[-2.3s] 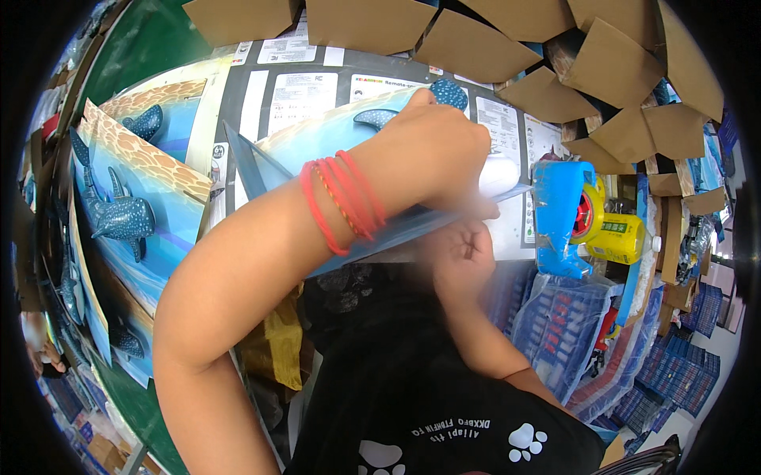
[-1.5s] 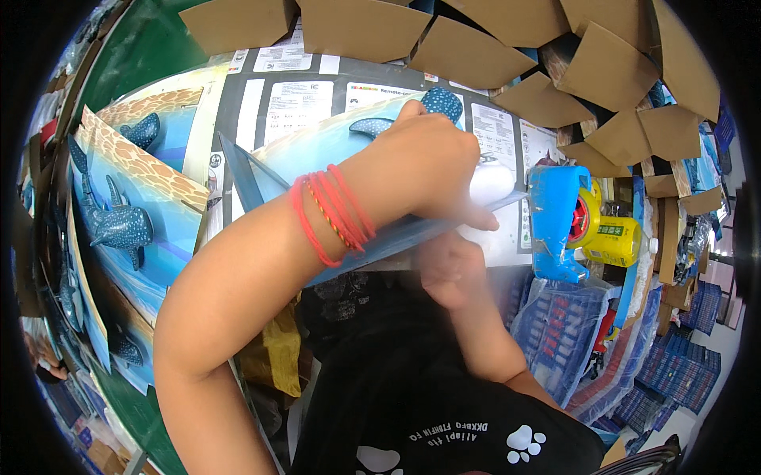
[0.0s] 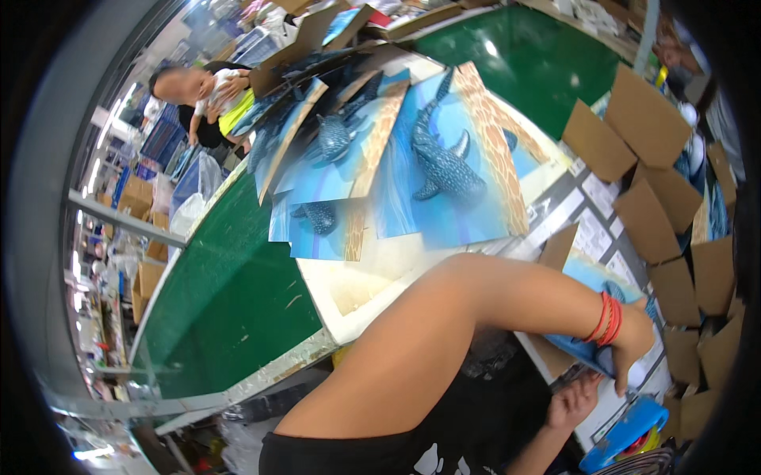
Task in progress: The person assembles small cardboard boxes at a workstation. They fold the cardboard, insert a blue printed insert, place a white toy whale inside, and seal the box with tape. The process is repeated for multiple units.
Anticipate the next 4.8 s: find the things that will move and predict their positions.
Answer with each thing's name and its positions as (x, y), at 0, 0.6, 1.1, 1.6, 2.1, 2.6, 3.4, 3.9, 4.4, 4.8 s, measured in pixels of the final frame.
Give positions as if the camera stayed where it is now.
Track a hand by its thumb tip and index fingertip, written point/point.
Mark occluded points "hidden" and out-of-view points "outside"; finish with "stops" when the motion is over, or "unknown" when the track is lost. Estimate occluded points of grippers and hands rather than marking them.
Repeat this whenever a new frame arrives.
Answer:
blue cardboard insert with toy whale shark: (589, 303) (592, 304) (593, 304) (592, 316) (583, 308) (581, 312) (624, 302) (723, 180) (721, 208) (719, 181)
white toy remote control: (609, 360) (613, 357) (615, 357) (617, 357) (615, 357) (628, 372) hidden hidden hidden hidden
left hand: (610, 394)/(617, 352) (613, 389)/(620, 346) (614, 392)/(624, 346) (621, 387)/(628, 344) (617, 388)/(626, 343) (613, 382)/(623, 336) (494, 367)/(501, 384) unknown
right hand: (602, 376)/(596, 375) (605, 369)/(600, 369) (608, 369)/(597, 365) (606, 366)/(606, 370) (607, 365)/(602, 365) (601, 366)/(590, 353) (653, 383)/(651, 324) (509, 378)/(509, 363) (547, 362)/(549, 362) (558, 356)/(556, 350)

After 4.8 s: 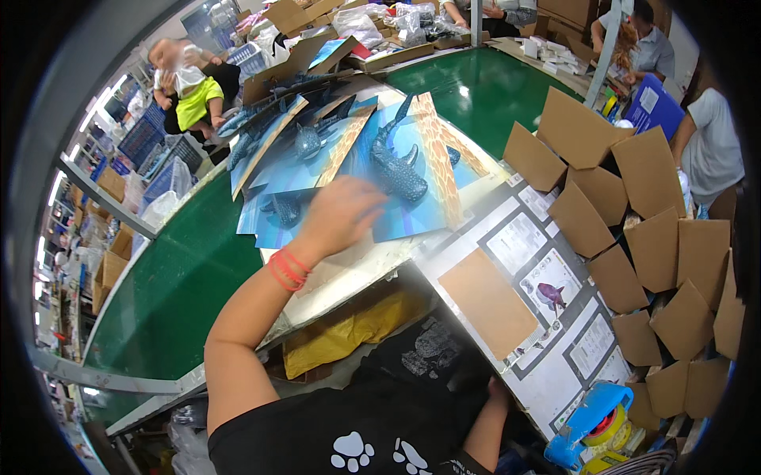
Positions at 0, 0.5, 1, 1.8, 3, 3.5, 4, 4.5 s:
blue cardboard insert with toy whale shark: (404, 170) (404, 170) (401, 166) (584, 229) (672, 352) (669, 347) (671, 332) (656, 317)
left hand: (383, 216)/(391, 200) (339, 193)/(338, 168) (402, 207)/(398, 179) (593, 258)/(588, 195) (629, 343)/(644, 279) (612, 362)/(629, 327) (623, 340)/(640, 281) (620, 358)/(614, 326)
right hand: (507, 365)/(505, 361) (485, 266)/(487, 254) (443, 178)/(440, 176) (499, 352)/(523, 328) (671, 364)/(668, 338) (658, 326)/(670, 289) (689, 354)/(710, 330) (654, 367)/(685, 279)

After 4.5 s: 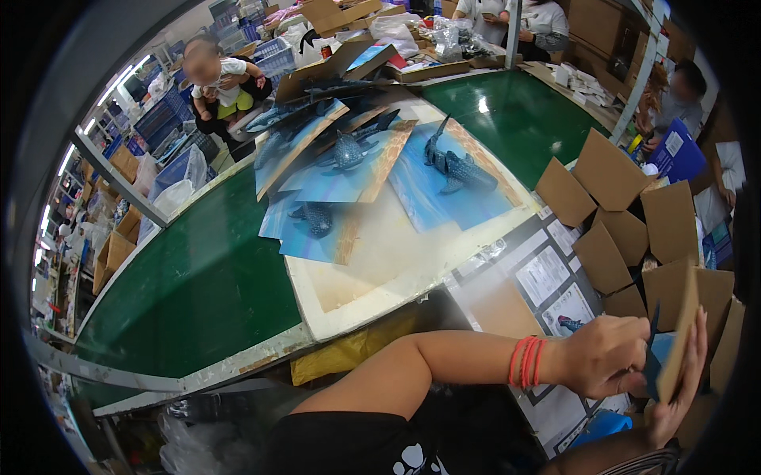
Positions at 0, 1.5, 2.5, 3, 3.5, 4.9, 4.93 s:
blue cardboard insert with toy whale shark: (668, 356) (664, 311) (609, 327) (609, 327) (652, 383) (658, 398) (657, 397)
left hand: (636, 390)/(635, 363) (631, 314)/(644, 293) (586, 298)/(597, 269) (589, 296)/(602, 270) (599, 414)/(628, 399) (600, 427)/(629, 418) (601, 427)/(629, 418)
right hand: (663, 399)/(694, 325) (647, 325)/(665, 308) (577, 473)/outside outside (612, 463)/(607, 461) (637, 441)/(624, 448) (636, 437)/(623, 445)

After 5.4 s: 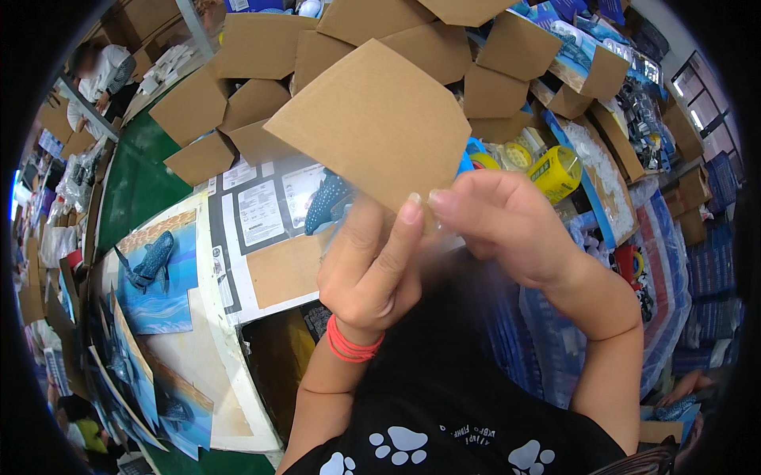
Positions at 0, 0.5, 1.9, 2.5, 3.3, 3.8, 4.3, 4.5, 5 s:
blue cardboard insert with toy whale shark: (369, 148) (344, 145) (285, 134) (350, 141) (357, 156) (320, 125) (298, 114) (300, 114) (304, 117)
left hand: (418, 224)/(409, 194) (383, 211)/(361, 182) (329, 162)/(299, 120) (338, 160)/(335, 90) (328, 134)/(331, 87) (365, 138)/(350, 101) (378, 130)/(345, 87) (371, 130)/(348, 85) (342, 147)/(364, 107)
right hand: (441, 198)/(442, 229) (411, 216)/(398, 226) (346, 128)/(335, 112) (518, 207)/(515, 203) (509, 238)/(509, 244) (483, 167)/(489, 178) (390, 90)/(394, 120) (392, 102)/(400, 132) (388, 139)/(391, 151)

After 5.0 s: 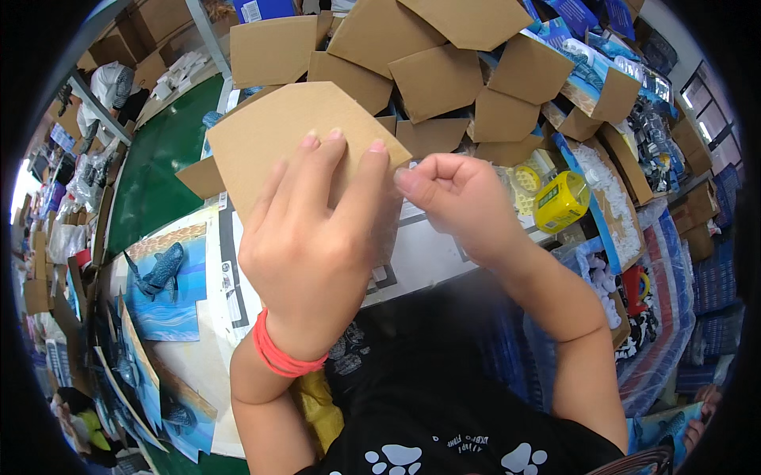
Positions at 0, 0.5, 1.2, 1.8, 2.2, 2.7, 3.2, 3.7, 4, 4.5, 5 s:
blue cardboard insert with toy whale shark: (312, 154) (307, 166) (333, 242) (373, 213) (398, 200) (372, 220) (386, 206) (384, 200) (409, 190) stops
left hand: (350, 187)/(372, 149) (332, 208)/(345, 162) (318, 356)/(294, 358) (330, 228)/(332, 213) (348, 217)/(363, 192) (386, 199)/(367, 177) (405, 249)/(395, 180) (404, 211)/(397, 157) (407, 200)/(394, 147) (399, 191)/(389, 145) (408, 196)/(408, 147)
right hand: (396, 178)/(398, 189) (389, 217)/(408, 173) (468, 129)/(442, 122) (443, 263)/(458, 210) (448, 191)/(478, 170) (397, 202)/(427, 188) (364, 231)/(440, 200) (474, 240)/(511, 188) (521, 244)/(519, 238) (523, 245)/(521, 250) (535, 270)/(541, 273)

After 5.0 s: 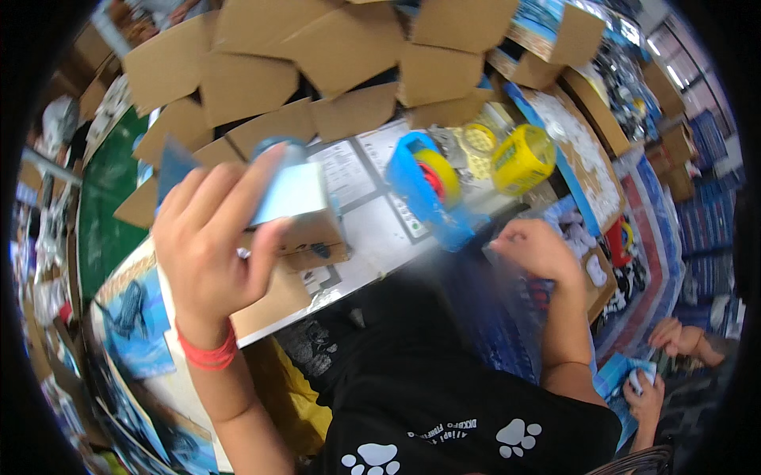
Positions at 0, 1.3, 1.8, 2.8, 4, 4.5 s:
blue cardboard insert with toy whale shark: (279, 208) (254, 217) (294, 195) (282, 206) (285, 201) (298, 206)
left hand: (288, 211)/(274, 150) (277, 224)/(304, 176) (276, 182)/(290, 129) (278, 176)/(265, 150) (317, 177)/(293, 142) (275, 188)/(302, 145)
right hand: (495, 243)/(503, 244) (302, 206)/(326, 218) (476, 209)/(474, 207) (487, 244)/(493, 246) (350, 152)/(359, 179) (333, 166)/(329, 161)

